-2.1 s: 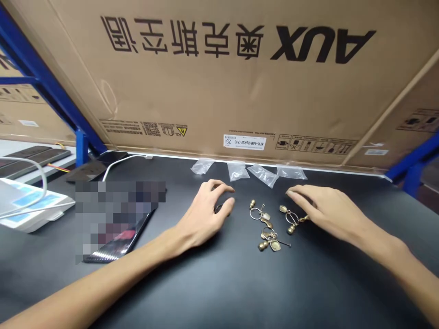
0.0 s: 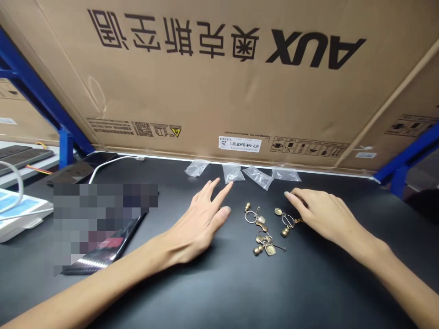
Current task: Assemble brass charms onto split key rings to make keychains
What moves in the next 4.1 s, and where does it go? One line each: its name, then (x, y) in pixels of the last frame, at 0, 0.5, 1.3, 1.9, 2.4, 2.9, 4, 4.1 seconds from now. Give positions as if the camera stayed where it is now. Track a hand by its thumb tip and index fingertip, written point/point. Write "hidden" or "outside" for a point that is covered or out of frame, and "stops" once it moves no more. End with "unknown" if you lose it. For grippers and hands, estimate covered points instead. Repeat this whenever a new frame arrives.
brass charm cluster: hidden (220, 215) (217, 219) (229, 212) (229, 211) (229, 210) (244, 211) (246, 213)
left hand: (227, 207)/(230, 184) (220, 200)/(228, 187) (214, 206)/(215, 218) (230, 215)/(229, 204) unknown
right hand: (289, 195)/(295, 206) (290, 195)/(293, 205) (288, 197)/(291, 205) (293, 208)/(291, 197) unknown

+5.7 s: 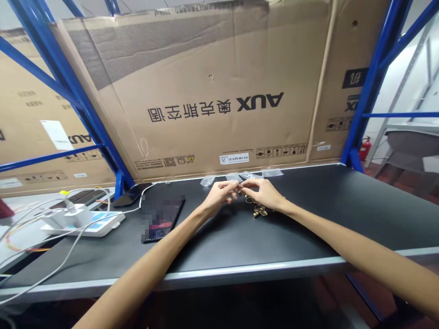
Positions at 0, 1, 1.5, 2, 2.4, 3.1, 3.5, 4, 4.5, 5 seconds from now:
brass charm cluster: (242, 189) (247, 195) (245, 191) (248, 196) (248, 194) (242, 197) (248, 196) (246, 198) (241, 200) (243, 207)
right hand: (241, 191)/(238, 188) (244, 189)/(241, 189) (240, 192)/(240, 189) (240, 193)/(239, 189) (240, 194)/(238, 191) (237, 198)/(235, 196) unknown

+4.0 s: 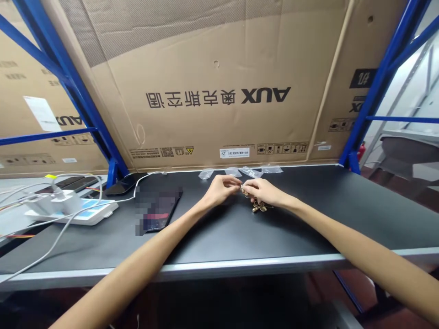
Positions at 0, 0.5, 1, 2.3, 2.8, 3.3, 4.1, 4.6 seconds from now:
brass charm cluster: (246, 193) (241, 195) (243, 201) stops
brass charm cluster: hidden hidden (247, 191) (246, 183) (249, 186) (245, 180) stops
left hand: (243, 188)/(243, 184) (239, 194)/(240, 188) (238, 193)/(239, 187) (245, 181)/(243, 186) stops
right hand: (241, 194)/(239, 190) (243, 198)/(242, 194) (253, 192)/(252, 187) (247, 181)/(243, 177) (249, 178)/(246, 179) (245, 183)/(239, 181) (249, 179)/(243, 178) (250, 180)/(243, 182)

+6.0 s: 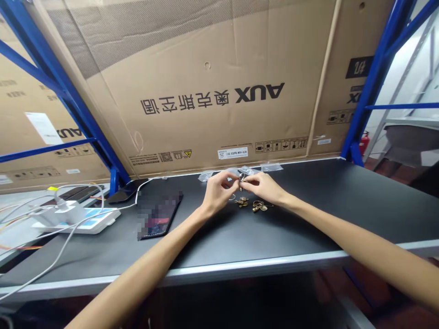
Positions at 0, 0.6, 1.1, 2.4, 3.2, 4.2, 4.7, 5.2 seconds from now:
brass charm cluster: (241, 184) (243, 183) (241, 187) (253, 192) (253, 192) hidden hidden hidden
brass charm cluster: hidden hidden hidden (274, 194) (267, 187) (243, 179) (246, 184) (248, 189)
left hand: (241, 182)/(239, 183) (237, 180)/(237, 181) (240, 181)/(241, 183) (235, 190)/(236, 184) (237, 188)/(237, 182) (242, 178)/(239, 181) (246, 185)/(243, 186) (247, 187)/(246, 193)
right hand: (239, 186)/(241, 189) (240, 188)/(237, 185) (239, 187)/(241, 192) (258, 185)/(259, 183) (268, 184)/(269, 186) (242, 185)/(239, 186) (245, 190)/(245, 186) (249, 188)/(252, 193)

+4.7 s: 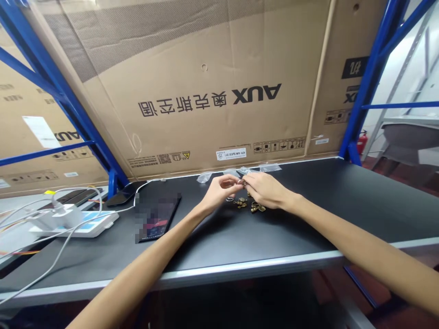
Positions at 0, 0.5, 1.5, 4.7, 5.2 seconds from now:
brass charm cluster: (244, 185) (246, 190) (241, 183) (263, 180) (260, 190)
left hand: (244, 186)/(241, 187) (245, 188)/(244, 194) (240, 181)/(239, 184) (221, 184)/(231, 183) unknown
right hand: (243, 191)/(243, 187) (247, 189)/(250, 194) (238, 190)/(239, 195) (263, 187)/(273, 193) (267, 195)/(265, 189)

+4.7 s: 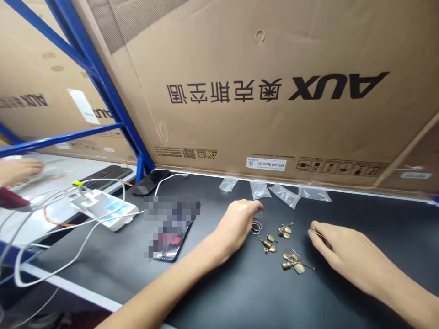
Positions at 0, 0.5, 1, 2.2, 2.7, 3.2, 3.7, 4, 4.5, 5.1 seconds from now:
brass charm cluster: (318, 235) (305, 241) (312, 240) stops
brass charm cluster: (294, 262) (294, 262) (296, 257) (293, 250) (291, 245) (291, 239) (292, 241) (291, 245) (293, 247) (293, 251)
right hand: (310, 234)/(323, 249) (310, 244)/(306, 229) (302, 261)/(304, 260) (304, 245)/(295, 241) (291, 250)/(284, 253) (296, 244)/(287, 243) (301, 247)/(289, 242) (302, 248)/(290, 246) (294, 253)/(292, 262) (293, 255)/(295, 271)

